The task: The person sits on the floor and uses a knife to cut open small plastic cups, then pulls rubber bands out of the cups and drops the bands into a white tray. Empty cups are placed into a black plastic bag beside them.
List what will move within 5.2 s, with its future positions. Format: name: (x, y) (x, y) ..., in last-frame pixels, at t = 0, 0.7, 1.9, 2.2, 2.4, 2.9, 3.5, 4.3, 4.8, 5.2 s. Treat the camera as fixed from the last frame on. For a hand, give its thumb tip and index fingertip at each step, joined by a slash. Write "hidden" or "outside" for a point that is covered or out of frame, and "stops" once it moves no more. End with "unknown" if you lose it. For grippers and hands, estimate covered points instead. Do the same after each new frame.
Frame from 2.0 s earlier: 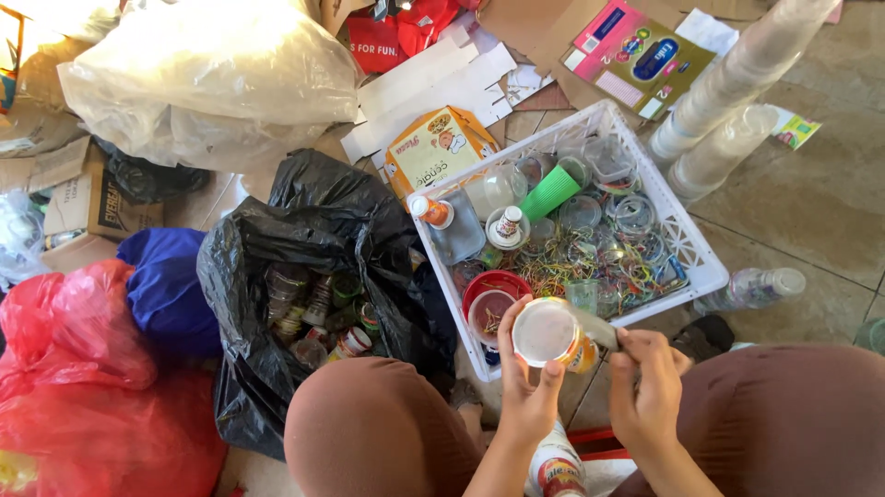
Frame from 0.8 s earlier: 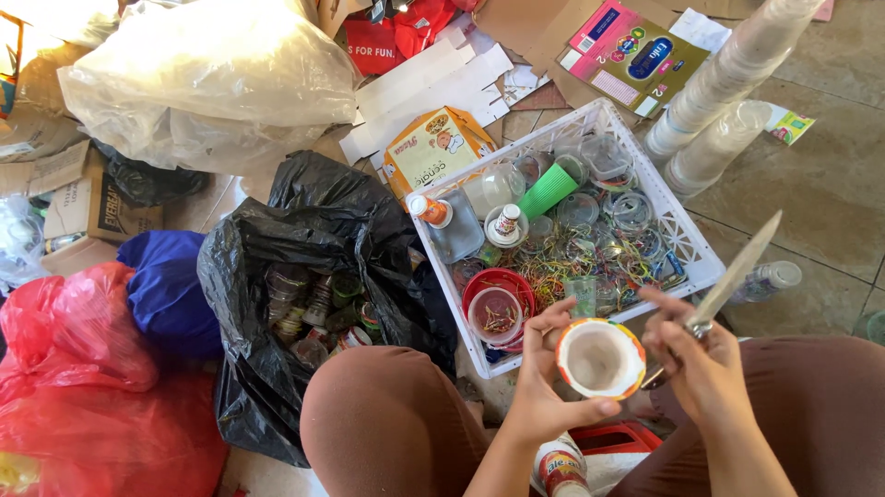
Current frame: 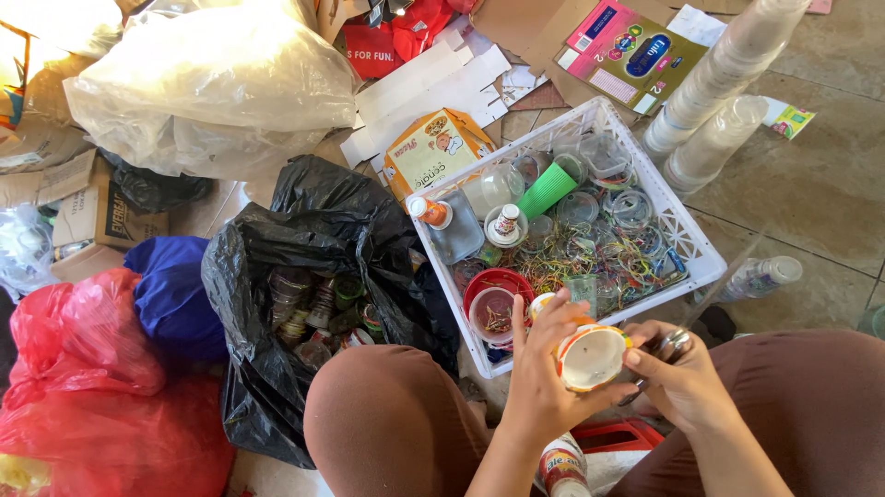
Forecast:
kitchen knife: (687, 324) (622, 315) (610, 325) (617, 331) (613, 336) (594, 353) (610, 353) (607, 340) (606, 335) (605, 333)
orange and white drink cup: (586, 352) (569, 384) (583, 387) (587, 386) (583, 382) (564, 369) (574, 373) (560, 365) (570, 369) (572, 372)
left hand: (628, 389)/(573, 321) (520, 325)/(576, 332) (543, 330)/(583, 337) (574, 343)/(584, 337) (575, 353)/(572, 333) (556, 354)/(546, 325) (588, 364)/(554, 332) (566, 351)/(538, 326) (581, 368)/(551, 328) (586, 378)/(556, 330)
right hand: (633, 354)/(637, 346) (628, 338)/(614, 339) (618, 347)/(611, 322) (626, 344)/(611, 316) (622, 347)/(604, 322) (606, 364)/(592, 338) (617, 357)/(600, 330) stops

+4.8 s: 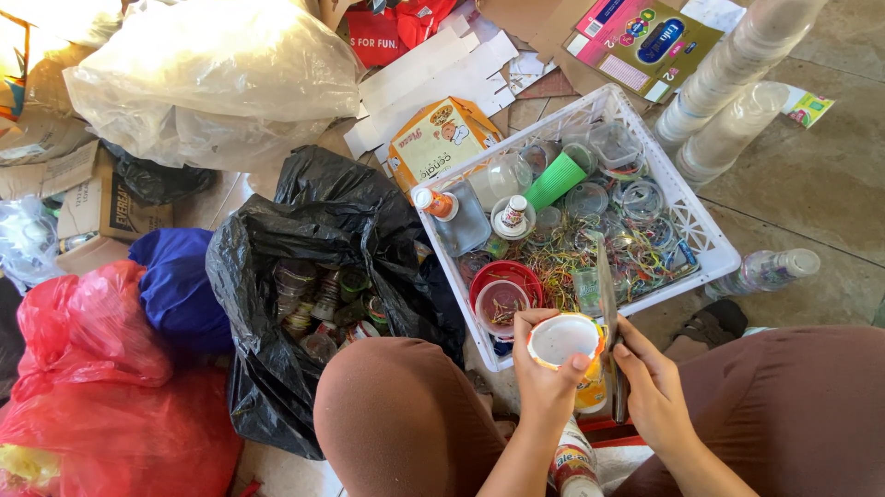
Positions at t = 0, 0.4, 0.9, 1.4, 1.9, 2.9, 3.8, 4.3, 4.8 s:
kitchen knife: (610, 324) (609, 322) (610, 329) (585, 334) (614, 325) (611, 325) (611, 320) (598, 326) (653, 315)
orange and white drink cup: (573, 359) (575, 362) (574, 359) (552, 353) (575, 356) (565, 344) (574, 347) (565, 344) (573, 338)
left hand: (583, 358)/(554, 318) (588, 369)/(559, 320) (584, 359)/(555, 318) (557, 345)/(534, 315) (602, 349)/(555, 315) (581, 338)/(537, 300) (604, 349)/(556, 310) (588, 342)/(541, 305) (602, 352)/(550, 307)
right hand: (623, 347)/(608, 319) (620, 344)/(608, 319) (620, 350)/(610, 322) (599, 357)/(590, 326) (624, 344)/(612, 311) (613, 343)/(601, 311) (620, 344)/(612, 311) (609, 346)/(601, 317) (622, 343)/(611, 314)

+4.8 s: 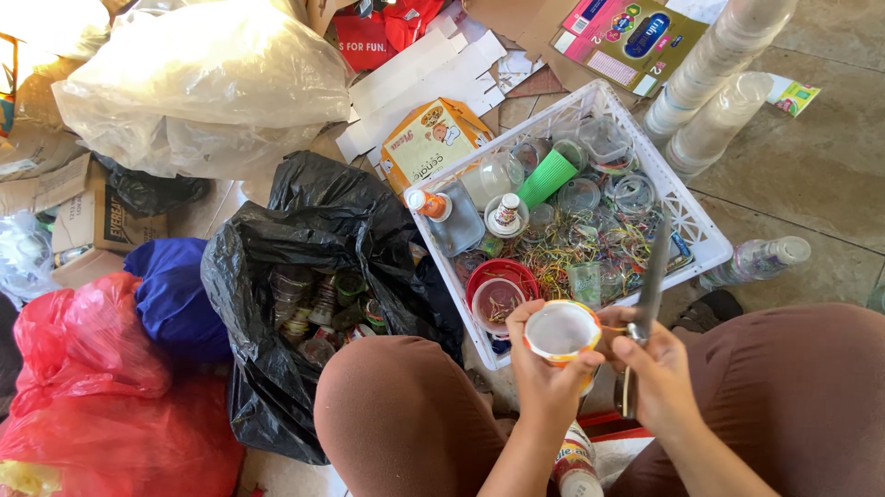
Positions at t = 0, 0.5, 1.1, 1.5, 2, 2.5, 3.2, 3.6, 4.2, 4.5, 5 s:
kitchen knife: (646, 313) (653, 318) (666, 315) (648, 296) (647, 294) (648, 293) (630, 290) (645, 277) (634, 282) (639, 290) (654, 308)
orange and white drink cup: (564, 340) (573, 341) (578, 339) (536, 333) (528, 467) (585, 479) stops
left hand: (595, 352)/(543, 308) (622, 377)/(556, 311) (622, 361)/(562, 312) (559, 321)/(498, 294) outside/(571, 420) outside/(617, 377) (626, 467)/(623, 396) (663, 477)/(633, 374) (629, 433)/(582, 352) (355, 310)/(346, 283) (335, 444)/(349, 413)
right hand: (616, 342)/(604, 314) (621, 341)/(617, 337) (627, 336)/(620, 335) (599, 323)/(616, 277) (610, 318)/(628, 270) (614, 312)/(630, 272) (600, 292)/(620, 256) (617, 279)/(640, 247) (612, 283)/(632, 251) (619, 299)/(637, 265) (624, 324)/(637, 290)

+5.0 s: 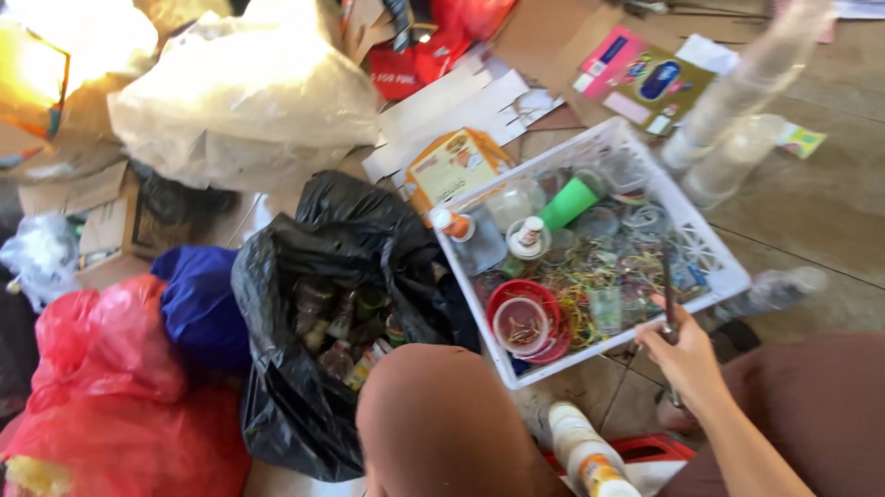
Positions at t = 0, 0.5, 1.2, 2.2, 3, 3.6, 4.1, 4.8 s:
kitchen knife: (669, 318) (652, 326) (655, 316) (691, 298) (679, 297) (639, 280) (683, 290) (760, 343)
short cup stack with purple band: hidden (378, 363) (378, 363) (382, 359) (390, 389) (369, 324) (600, 401) (676, 392)
yellow cup with orange rim: hidden (370, 372) (370, 372) (373, 367) (377, 379) (347, 296) (624, 379) (759, 394)
left hand: (354, 434)/(368, 404) (485, 432)/(484, 421) (443, 398)/(439, 399) (410, 348)/(401, 357) (402, 409)/(396, 417) (381, 350)/(369, 357) (541, 404)/(524, 387) (715, 462)/(663, 356)
right hand: (640, 332)/(652, 300) (631, 342)/(641, 311) (643, 340)/(647, 310) (675, 321)/(681, 299) (662, 315)/(665, 294) (619, 303)/(613, 284) (690, 306)/(618, 294) (744, 339)/(725, 342)

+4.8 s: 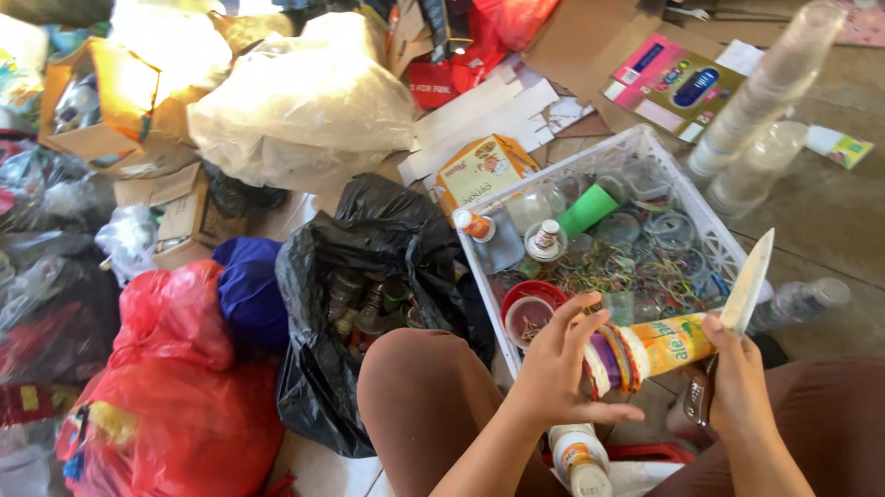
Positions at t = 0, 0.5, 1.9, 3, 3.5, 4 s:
kitchen knife: (730, 324) (781, 333) (748, 335) (766, 308) hidden hidden
short cup stack with purple band: (629, 356) (647, 353) (569, 335) (436, 356) (452, 356) (452, 356)
yellow cup with orange rim: (672, 344) (696, 351) (685, 350) hidden hidden hidden
large black plastic bag: (376, 306) (376, 306) (376, 306) (376, 306) (357, 312) (413, 246)
left hand: (635, 404)/(594, 309) (624, 347)/(612, 306) (517, 318)/(510, 290) (392, 339)/(384, 345) (292, 349)/(281, 349) (393, 344)/(383, 340)
right hand: (713, 320)/(699, 323) (745, 335)/(737, 340) (740, 333)/(706, 340) (740, 329)/(720, 318) unknown

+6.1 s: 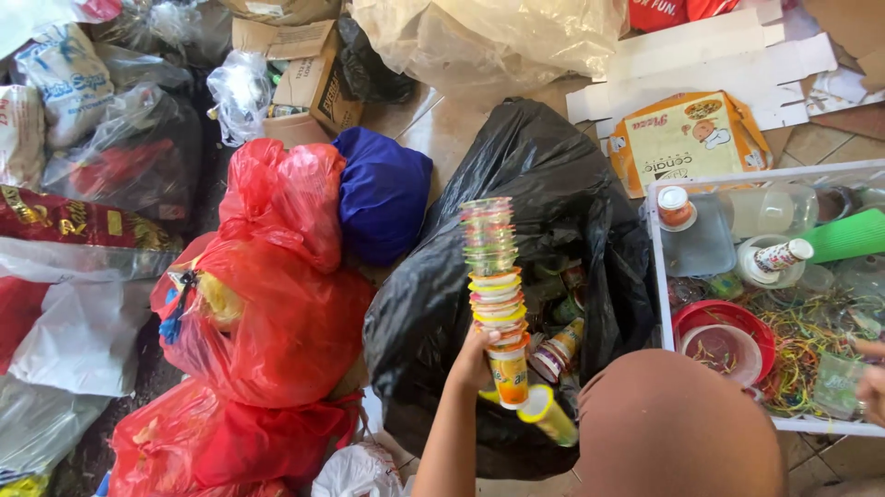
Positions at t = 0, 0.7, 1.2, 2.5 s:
kitchen knife: hidden (775, 206) (816, 303) outside
stack of orange and yellow cups: (503, 340) (599, 319) (571, 351) outside
stack of translucent green cups: (488, 237) (681, 246) (760, 207) hidden
yellow-rimmed plastic cup: (489, 395) (483, 366) stops
left hand: (497, 334)/(512, 312) (620, 367)/(588, 286) (591, 374)/(540, 310) outside
right hand: (862, 365)/(854, 344) (676, 292)/(691, 232) (786, 234)/(795, 192) outside

